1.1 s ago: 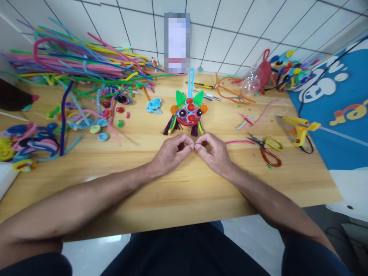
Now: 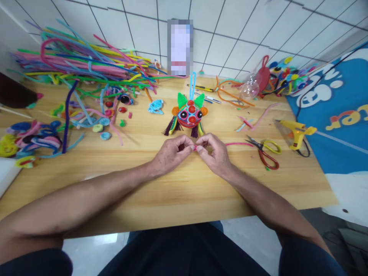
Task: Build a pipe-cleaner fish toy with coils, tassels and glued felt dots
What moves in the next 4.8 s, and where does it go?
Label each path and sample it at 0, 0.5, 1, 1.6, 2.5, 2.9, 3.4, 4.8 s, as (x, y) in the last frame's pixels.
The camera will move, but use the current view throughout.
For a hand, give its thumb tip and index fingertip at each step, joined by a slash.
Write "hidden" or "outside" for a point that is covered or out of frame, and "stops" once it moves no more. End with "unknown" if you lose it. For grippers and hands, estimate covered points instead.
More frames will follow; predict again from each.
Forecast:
left hand: (194, 146)/(192, 150) (194, 147)/(192, 150) (194, 143)/(189, 146) (194, 144)/(189, 147) (198, 152)/(197, 152) (201, 157)/(195, 157) (202, 160)/(194, 161) (198, 148)/(191, 149)
right hand: (199, 146)/(198, 146) (198, 146)/(199, 147) (208, 142)/(207, 150) (207, 142)/(208, 145) (200, 148)/(205, 149) (198, 154)/(203, 154) (198, 155)/(202, 156) (197, 147)/(195, 150)

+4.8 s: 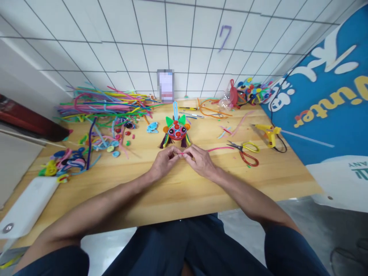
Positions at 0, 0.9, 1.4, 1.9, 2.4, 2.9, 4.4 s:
pink pipe cleaner: (220, 148) (220, 148) (215, 149) (197, 153) (196, 152) (195, 149) (185, 158)
left hand: (184, 155)/(181, 157) (176, 151)/(175, 152) (175, 156)/(175, 162) (180, 160)/(177, 167) (180, 161)/(175, 167) (182, 165)/(177, 171) (173, 154)/(172, 158)
right hand: (184, 155)/(183, 157) (184, 158)/(185, 161) (213, 149)/(210, 148) (187, 159)/(184, 164) (207, 145)/(210, 146) (197, 142)/(196, 144) (180, 154)/(180, 157)

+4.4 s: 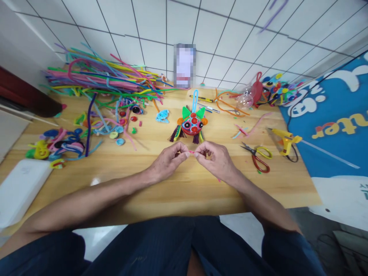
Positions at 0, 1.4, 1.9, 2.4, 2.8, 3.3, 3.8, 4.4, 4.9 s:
pink pipe cleaner: (201, 159) (205, 181) (207, 176) (204, 171) (197, 171) (200, 170) (193, 168) (189, 166) (194, 165)
left hand: (190, 154)/(186, 157) (191, 160)/(184, 162) (188, 160)/(184, 162) (190, 154)/(186, 153) (190, 152)/(183, 154) (188, 154)/(182, 155) (189, 147)/(184, 148) (188, 146)/(184, 152) (192, 151)/(186, 153)
right hand: (196, 154)/(197, 156) (193, 159)/(193, 163) (193, 161)/(193, 164) (192, 156)/(192, 158) (189, 153)/(190, 156) (189, 156)/(190, 158) (189, 155)/(191, 158) (188, 153)/(190, 156) (190, 155)/(191, 158)

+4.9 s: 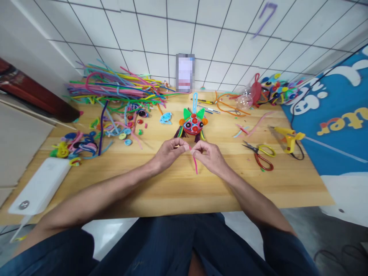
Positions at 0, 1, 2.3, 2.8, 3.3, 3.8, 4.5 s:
pink pipe cleaner: (195, 161) (196, 164) (193, 161) (198, 165) (194, 162) (199, 163) (193, 151)

